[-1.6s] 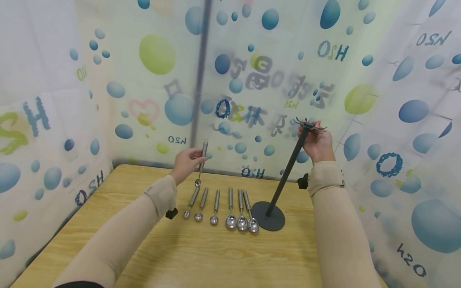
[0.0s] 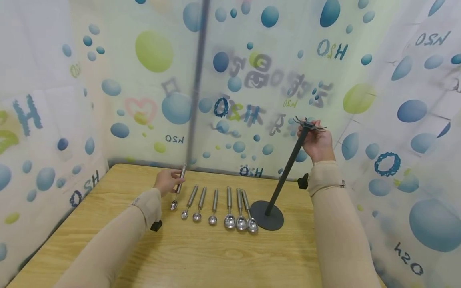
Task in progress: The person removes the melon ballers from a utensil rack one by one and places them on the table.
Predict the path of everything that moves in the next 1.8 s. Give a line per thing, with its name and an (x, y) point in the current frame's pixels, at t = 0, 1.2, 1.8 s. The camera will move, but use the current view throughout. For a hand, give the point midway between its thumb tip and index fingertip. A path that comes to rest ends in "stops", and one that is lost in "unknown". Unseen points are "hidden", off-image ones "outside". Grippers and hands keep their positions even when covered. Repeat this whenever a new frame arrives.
small steel melon baller: (179, 188) (181, 198) (181, 198)
left hand: (179, 176) (182, 191) (178, 181)

